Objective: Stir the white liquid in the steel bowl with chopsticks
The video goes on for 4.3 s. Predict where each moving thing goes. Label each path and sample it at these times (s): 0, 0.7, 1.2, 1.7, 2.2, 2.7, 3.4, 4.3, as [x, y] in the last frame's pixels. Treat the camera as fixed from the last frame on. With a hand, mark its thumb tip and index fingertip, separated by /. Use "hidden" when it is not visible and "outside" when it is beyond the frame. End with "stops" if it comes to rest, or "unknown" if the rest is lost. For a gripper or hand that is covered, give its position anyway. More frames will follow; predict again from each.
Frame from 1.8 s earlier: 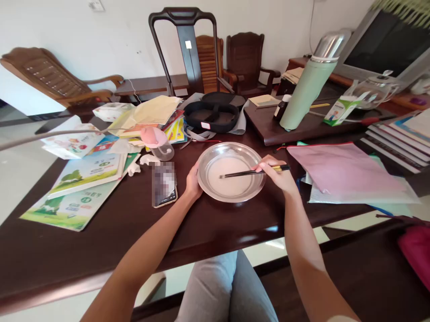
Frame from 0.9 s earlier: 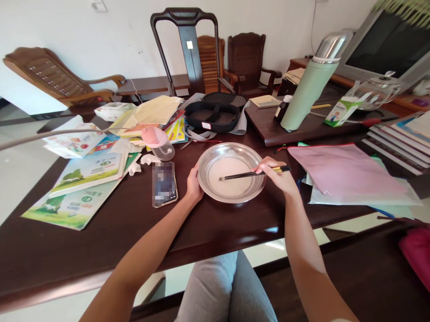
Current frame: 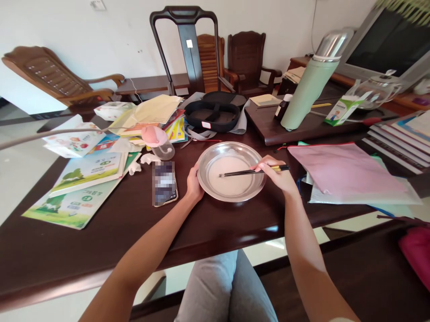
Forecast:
black chopsticks with gold bands: [254, 171] [267, 172] [261, 174] [255, 173] [256, 169] [261, 166] [261, 173] [260, 172]
right hand: [260, 164]/[257, 173] [272, 157]/[268, 172] [265, 162]/[262, 175] [260, 164]/[258, 174] [261, 162]/[258, 170] [265, 158]/[261, 168] [265, 161]/[262, 174] [264, 162]/[261, 173]

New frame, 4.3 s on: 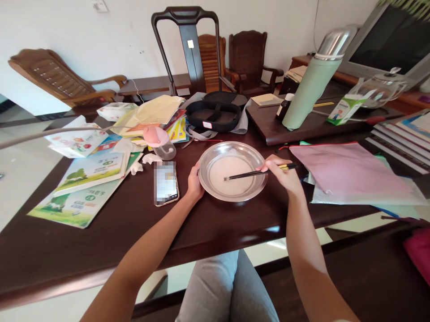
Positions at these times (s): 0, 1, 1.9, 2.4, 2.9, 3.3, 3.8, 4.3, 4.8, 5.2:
black chopsticks with gold bands: [261, 172] [256, 169] [258, 168] [267, 166] [271, 166] [265, 167] [271, 167] [274, 168] [269, 171] [269, 171]
right hand: [265, 161]/[262, 173] [261, 163]/[258, 171] [263, 161]/[259, 170] [271, 155]/[266, 167] [275, 153]/[270, 167] [270, 156]/[265, 167] [276, 154]/[269, 168] [279, 153]/[272, 169] [273, 156]/[269, 171] [273, 156]/[269, 171]

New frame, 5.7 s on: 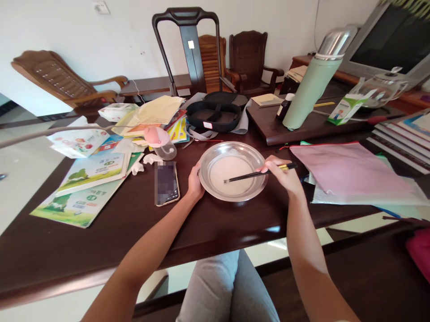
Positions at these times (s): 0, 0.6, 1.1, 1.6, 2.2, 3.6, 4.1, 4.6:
black chopsticks with gold bands: [261, 173] [266, 166] [273, 166] [274, 168] [259, 172] [258, 169] [266, 167] [272, 166]
right hand: [265, 162]/[262, 174] [271, 156]/[266, 167] [278, 153]/[272, 167] [280, 153]/[274, 169] [263, 163]/[261, 173] [262, 162]/[260, 171] [271, 156]/[266, 168] [277, 153]/[271, 168]

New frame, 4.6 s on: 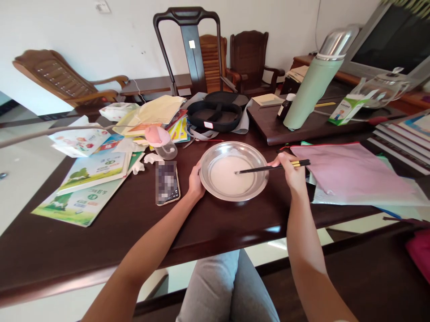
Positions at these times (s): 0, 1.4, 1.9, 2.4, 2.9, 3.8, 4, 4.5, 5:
black chopsticks with gold bands: [273, 166] [267, 172] [259, 172] [257, 170] [264, 167] [268, 165] [264, 173] [259, 172] [261, 167]
right hand: [278, 153]/[272, 168] [271, 158]/[267, 173] [263, 163]/[260, 174] [263, 162]/[260, 171] [269, 157]/[266, 168] [272, 155]/[268, 166] [268, 160]/[266, 173] [264, 162]/[261, 173] [266, 159]/[262, 169]

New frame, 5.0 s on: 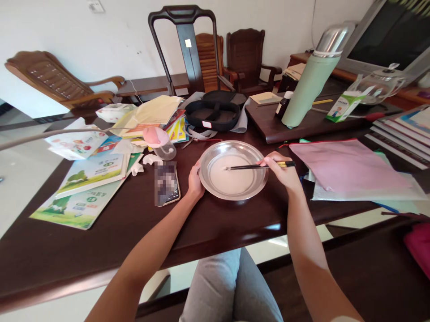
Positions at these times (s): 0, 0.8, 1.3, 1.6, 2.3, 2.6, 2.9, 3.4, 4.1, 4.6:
black chopsticks with gold bands: [260, 165] [257, 169] [258, 167] [266, 172] [269, 164] [257, 167] [269, 169] [266, 171] [268, 165] [274, 166]
right hand: [265, 158]/[261, 167] [262, 162]/[259, 170] [263, 160]/[260, 169] [269, 159]/[268, 172] [272, 153]/[267, 165] [263, 160]/[260, 169] [272, 154]/[269, 169] [269, 157]/[267, 172] [272, 154]/[267, 167] [278, 151]/[272, 167]

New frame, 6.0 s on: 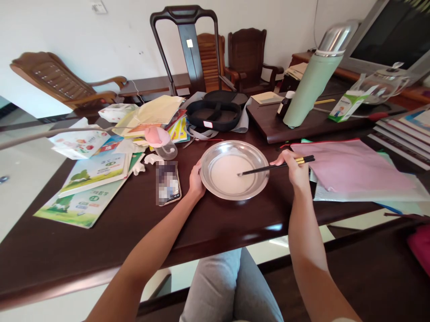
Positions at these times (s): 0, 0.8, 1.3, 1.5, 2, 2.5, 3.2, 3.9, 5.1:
black chopsticks with gold bands: [276, 165] [266, 164] [271, 163] [264, 171] [262, 171] [259, 170] [271, 164] [261, 171] [269, 164]
right hand: [281, 151]/[276, 166] [270, 154]/[267, 165] [274, 152]/[270, 165] [268, 158]/[265, 171] [266, 159]/[263, 171] [263, 160]/[261, 170] [276, 152]/[271, 165] [264, 160]/[262, 172] [273, 153]/[269, 165]

